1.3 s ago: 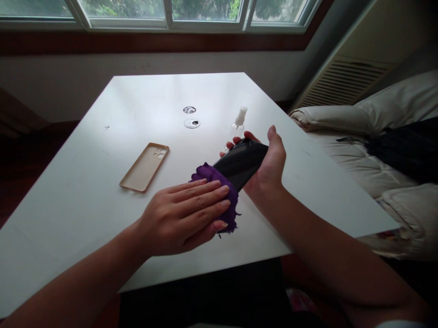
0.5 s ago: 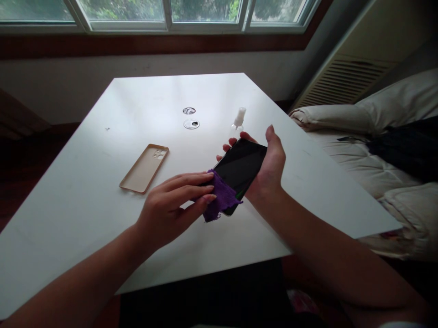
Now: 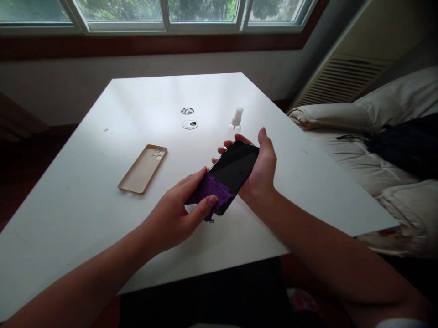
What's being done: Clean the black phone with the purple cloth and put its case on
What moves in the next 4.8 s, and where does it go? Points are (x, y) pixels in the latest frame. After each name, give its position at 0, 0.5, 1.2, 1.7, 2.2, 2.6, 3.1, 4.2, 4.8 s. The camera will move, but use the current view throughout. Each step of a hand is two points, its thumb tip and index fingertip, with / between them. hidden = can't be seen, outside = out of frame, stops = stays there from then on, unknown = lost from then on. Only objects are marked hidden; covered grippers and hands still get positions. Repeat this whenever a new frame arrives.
black phone: (231, 174) (226, 180) (228, 181) (225, 184) (223, 182) (227, 177) (223, 178) (194, 171) (175, 171)
purple cloth: (211, 194) (209, 207) (200, 203) (207, 208) (215, 206) (222, 194) (218, 203) (192, 193) (171, 190)
left hand: (215, 203)/(210, 168) (223, 214)/(218, 205) (204, 182)/(221, 203) (222, 205)/(219, 209) (207, 187)/(199, 167) (219, 224)/(224, 195) (207, 209)/(217, 181) (175, 163)/(193, 166) (155, 158)/(183, 157)
right hand: (266, 126)/(240, 136) (256, 128)/(232, 140) (250, 128)/(229, 141) (251, 129)/(226, 142) (250, 129)/(225, 142) (255, 130)/(233, 140) (245, 131)/(224, 143) (246, 134)/(229, 121) (188, 206)/(163, 189)

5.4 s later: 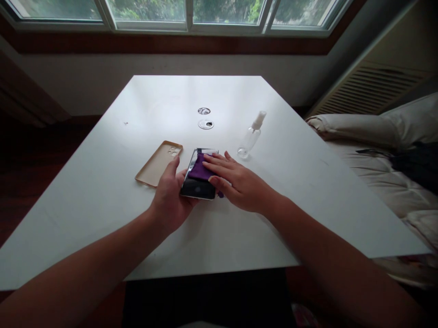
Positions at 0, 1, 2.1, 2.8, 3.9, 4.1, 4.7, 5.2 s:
black phone: (201, 174) (211, 179) (208, 182) (208, 182) (207, 179) (207, 176) (206, 179) (208, 183)
purple cloth: (202, 169) (218, 155) (214, 155) (205, 179) (203, 179) (204, 181) (213, 156) (206, 172)
left hand: (182, 156)/(208, 162) (208, 172)/(212, 170) (199, 165)/(211, 170) (191, 160)/(212, 167) (186, 157)/(212, 166) (185, 156)/(212, 164) (186, 156)/(211, 167) (192, 158)/(209, 166)
right hand: (210, 181)/(198, 162) (224, 158)/(219, 146) (217, 167)/(212, 151) (212, 231)/(188, 190) (206, 233)/(186, 192) (207, 224)/(187, 195) (214, 171)/(210, 150) (208, 203)/(195, 175)

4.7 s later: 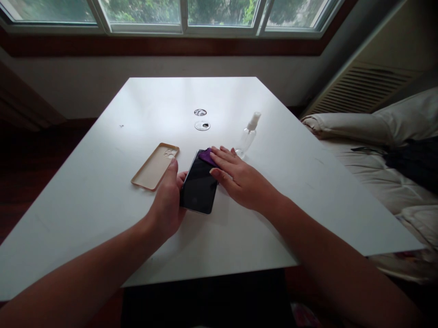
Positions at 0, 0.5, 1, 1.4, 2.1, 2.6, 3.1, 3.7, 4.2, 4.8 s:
purple cloth: (208, 158) (201, 175) (202, 182) (209, 160) (196, 189) (203, 173) (219, 159) (230, 167) stops
left hand: (181, 158)/(207, 169) (188, 161)/(205, 168) (186, 161)/(205, 169) (187, 160)/(203, 174) (181, 161)/(199, 170) (181, 159)/(202, 169) (187, 159)/(208, 172) (189, 160)/(213, 175) (201, 171)/(210, 177) (204, 173)/(210, 179)
right hand: (210, 173)/(206, 152) (204, 206)/(190, 178) (207, 234)/(186, 198) (208, 179)/(203, 159) (206, 234)/(188, 209) (209, 188)/(195, 186) (219, 162)/(218, 146) (226, 153)/(222, 164) stops

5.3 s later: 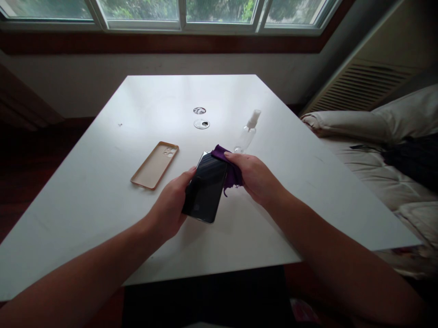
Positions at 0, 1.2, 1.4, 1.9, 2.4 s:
purple cloth: (228, 166) (229, 164) (230, 161) (230, 161) (234, 158)
right hand: (225, 152)/(218, 161) (229, 146)/(222, 158) (234, 143)/(223, 150) (234, 145)/(224, 150) (231, 151)/(226, 151)

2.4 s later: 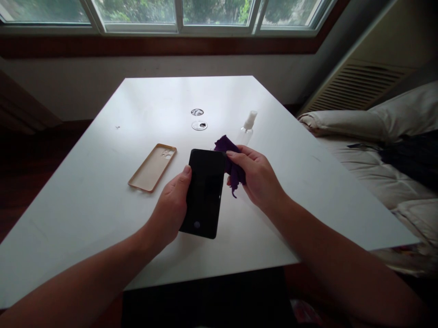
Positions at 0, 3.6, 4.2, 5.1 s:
purple cloth: (231, 159) (231, 145) (223, 148) (216, 153)
right hand: (228, 153)/(223, 152) (240, 146)/(237, 146) (227, 156)/(227, 150) (233, 147)/(223, 153)

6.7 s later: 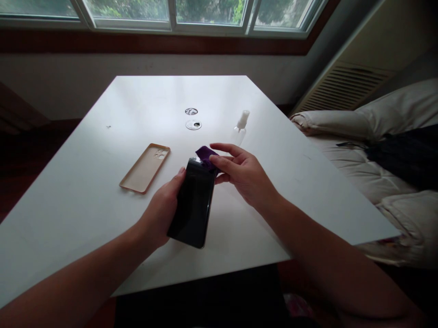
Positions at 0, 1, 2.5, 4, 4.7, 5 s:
black phone: (193, 201) (199, 194) (201, 196) (196, 194) (190, 189) (190, 192)
purple cloth: (207, 158) (217, 154) (219, 152) (213, 150) (210, 160) (207, 164)
left hand: (190, 168)/(202, 178) (183, 168)/(200, 175) (181, 171)/(196, 176) (171, 171)/(183, 190) (169, 169)/(183, 184) (171, 166)/(184, 180)
right hand: (213, 157)/(209, 147) (214, 158)/(209, 168) (218, 158)/(212, 169) (212, 157)/(204, 160) (202, 172)/(199, 170) (199, 171)/(194, 172)

